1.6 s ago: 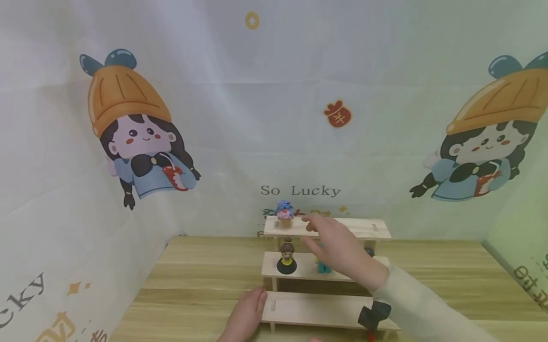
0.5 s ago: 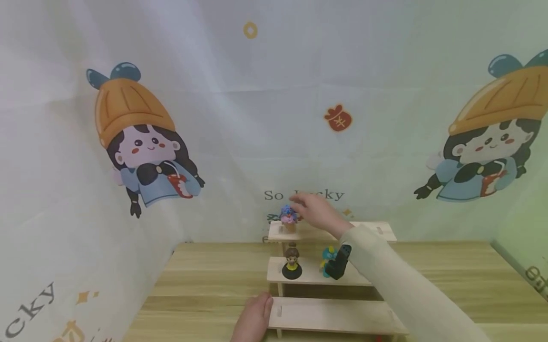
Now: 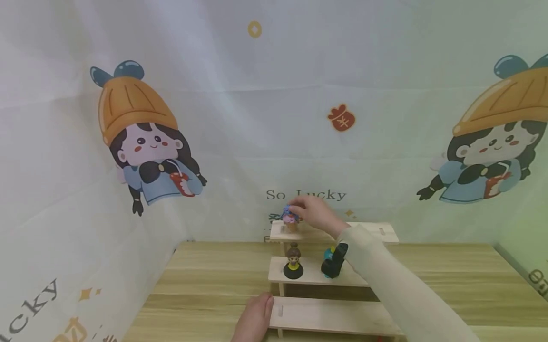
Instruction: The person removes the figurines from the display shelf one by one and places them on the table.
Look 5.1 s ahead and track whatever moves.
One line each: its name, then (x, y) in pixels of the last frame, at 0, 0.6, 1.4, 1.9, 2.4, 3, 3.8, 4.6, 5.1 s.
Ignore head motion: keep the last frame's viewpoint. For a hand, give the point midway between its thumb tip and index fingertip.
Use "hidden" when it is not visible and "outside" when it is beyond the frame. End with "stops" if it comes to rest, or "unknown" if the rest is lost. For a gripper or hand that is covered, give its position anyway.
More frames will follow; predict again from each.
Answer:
blue and pink ice-cream cone figurine: (291, 219) (292, 218) (294, 218) (293, 224) (290, 235) (290, 260) (293, 305) (292, 338) (293, 339)
right hand: (281, 205) (283, 206) (285, 204) (284, 209) (281, 219) (280, 242) (281, 284) (282, 322) (284, 327)

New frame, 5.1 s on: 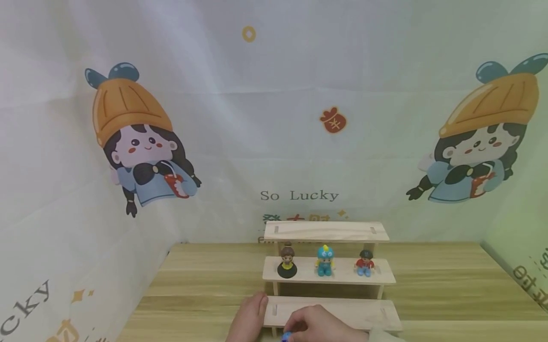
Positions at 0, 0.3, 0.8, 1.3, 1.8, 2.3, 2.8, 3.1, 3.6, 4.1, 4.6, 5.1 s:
right hand: (278, 325) (280, 326) (279, 327) (281, 327) (291, 319) (316, 306) (347, 300) (363, 284) (372, 254) (364, 242) (356, 241) (353, 246)

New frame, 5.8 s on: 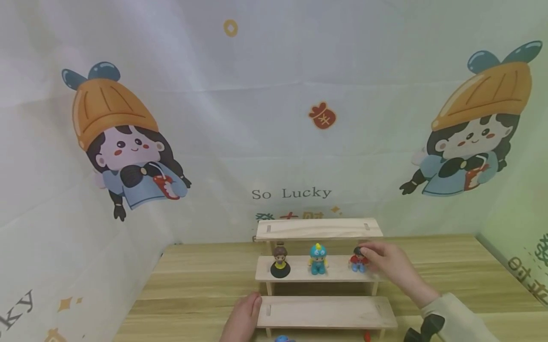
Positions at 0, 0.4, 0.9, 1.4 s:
figurine with red jacket and black cap: (359, 260) (361, 260) (365, 275) (365, 288)
right hand: (347, 242) (349, 243) (352, 256) (352, 268)

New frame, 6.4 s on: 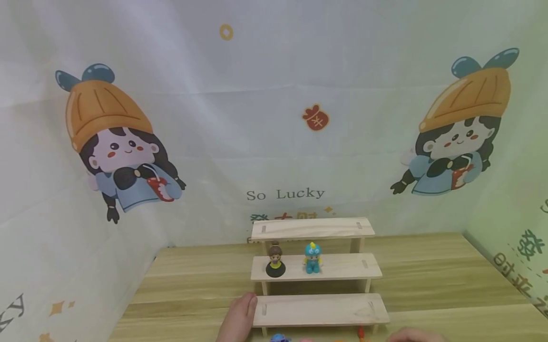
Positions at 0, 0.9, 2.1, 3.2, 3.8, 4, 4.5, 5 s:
teal figurine with yellow horn: (313, 258) (313, 258) (313, 258) (313, 259) (313, 259) (314, 260) (323, 266) (328, 275)
right hand: (374, 332) (352, 294) (322, 248) (301, 238) (302, 240) (302, 240) (309, 244) (313, 253)

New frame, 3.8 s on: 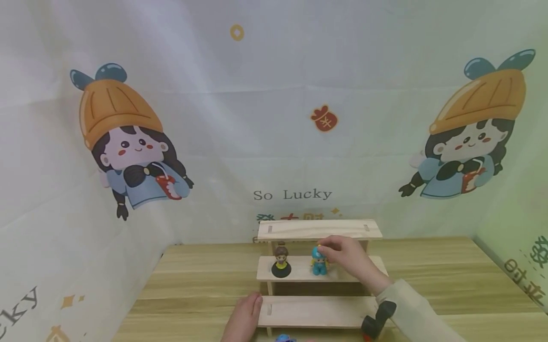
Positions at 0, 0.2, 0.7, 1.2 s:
teal figurine with yellow horn: (319, 260) (321, 261) (330, 267) (334, 276)
right hand: (308, 241) (308, 241) (316, 245) (319, 254)

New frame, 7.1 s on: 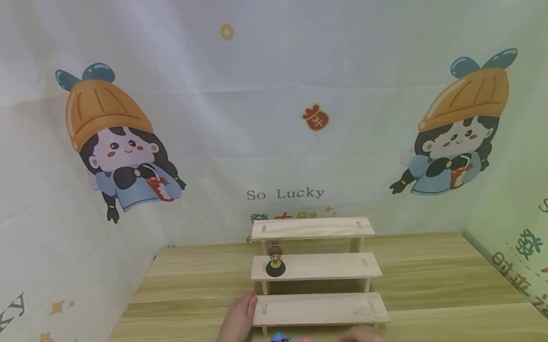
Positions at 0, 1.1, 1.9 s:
right hand: (325, 334) (303, 282) (291, 252)

